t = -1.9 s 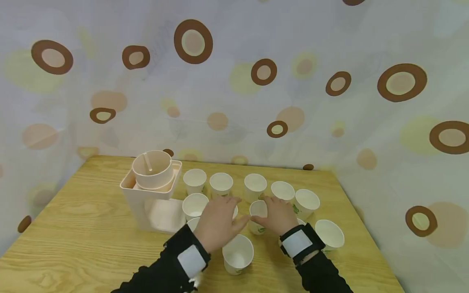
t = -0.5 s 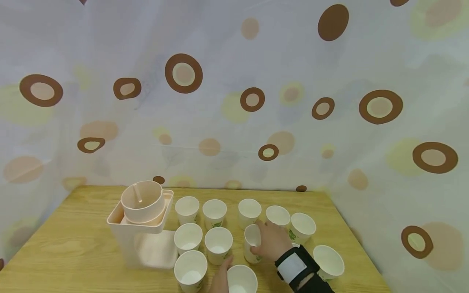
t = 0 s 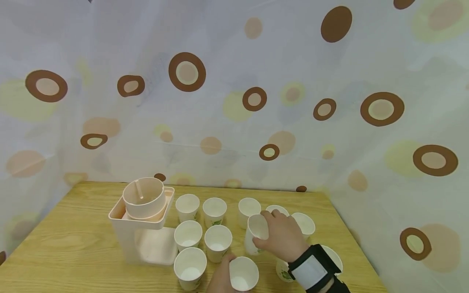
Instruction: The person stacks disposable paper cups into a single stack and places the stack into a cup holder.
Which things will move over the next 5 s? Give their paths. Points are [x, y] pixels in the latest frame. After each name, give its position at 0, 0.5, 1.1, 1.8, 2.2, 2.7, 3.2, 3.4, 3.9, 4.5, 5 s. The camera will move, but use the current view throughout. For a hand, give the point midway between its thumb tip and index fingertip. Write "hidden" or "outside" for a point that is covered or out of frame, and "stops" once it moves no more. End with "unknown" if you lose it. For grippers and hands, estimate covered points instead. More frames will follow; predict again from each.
white paper cup with green print: [243, 276] [243, 281] [240, 285] [239, 288] [239, 289] [240, 290] [246, 291] stops
white paper cup with green print: [256, 234] [248, 256] [244, 265] [245, 272] [245, 274] [245, 275] [248, 275] stops
right hand: [261, 225] [254, 246] [251, 255] [249, 268] [248, 269] [244, 274] [265, 255] [283, 245] [288, 251] [283, 247] [282, 240]

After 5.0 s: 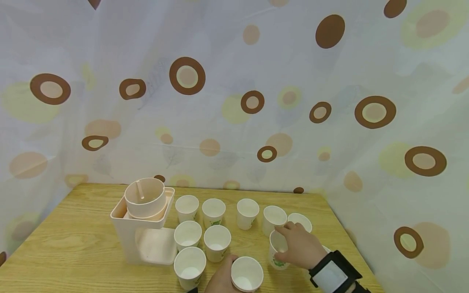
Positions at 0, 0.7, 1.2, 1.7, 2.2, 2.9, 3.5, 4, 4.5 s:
white paper cup with green print: [245, 290] [246, 289] [245, 289] [239, 287] [238, 286] stops
white paper cup with green print: [247, 273] [247, 274] [246, 274] [241, 278] [238, 279] [236, 279] [236, 280] [235, 280] hidden
white paper cup with green print: [278, 251] [271, 249] [262, 254] [248, 264] [244, 268] [240, 267] [240, 270] [242, 272] [244, 273]
right hand: [279, 239] [271, 236] [261, 241] [249, 250] [246, 255] [244, 260] stops

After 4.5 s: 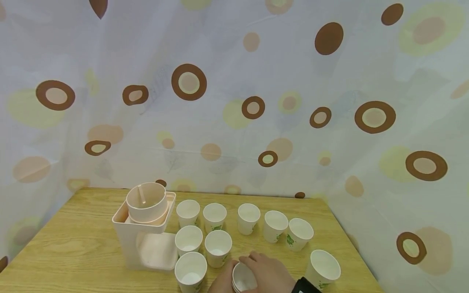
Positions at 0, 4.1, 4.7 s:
white paper cup with green print: [245, 277] hidden [237, 284]
white paper cup with green print: [322, 269] [244, 263] [241, 266]
right hand: [246, 268] [243, 256] [243, 260]

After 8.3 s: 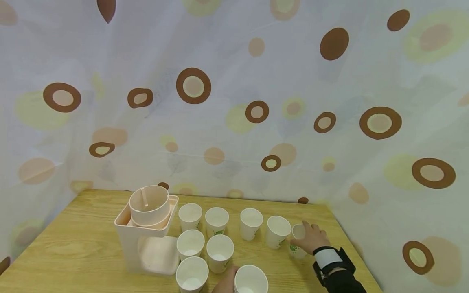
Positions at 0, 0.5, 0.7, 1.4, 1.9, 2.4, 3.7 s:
white paper cup with green print: hidden hidden hidden [253, 277] [253, 276] [243, 279] hidden
white paper cup with green print: [298, 242] [299, 245] [299, 244] [282, 239] [265, 248] [255, 267] [250, 272]
right hand: [299, 228] [301, 231] [302, 230] [284, 225] [267, 237] [256, 258] [252, 266]

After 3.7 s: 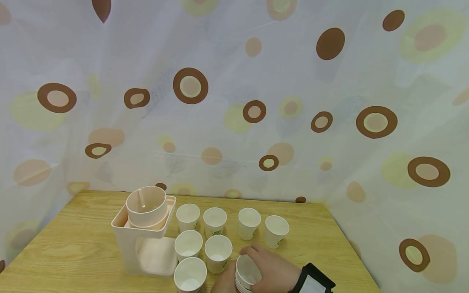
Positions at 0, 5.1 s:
white paper cup with green print: [276, 230] [269, 246]
right hand: [250, 266] [268, 234]

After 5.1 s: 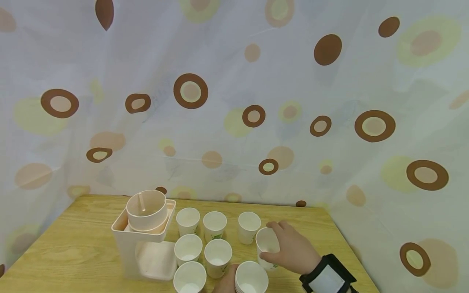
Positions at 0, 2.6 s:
white paper cup with green print: [267, 247] [251, 276]
right hand: [268, 238] [257, 276]

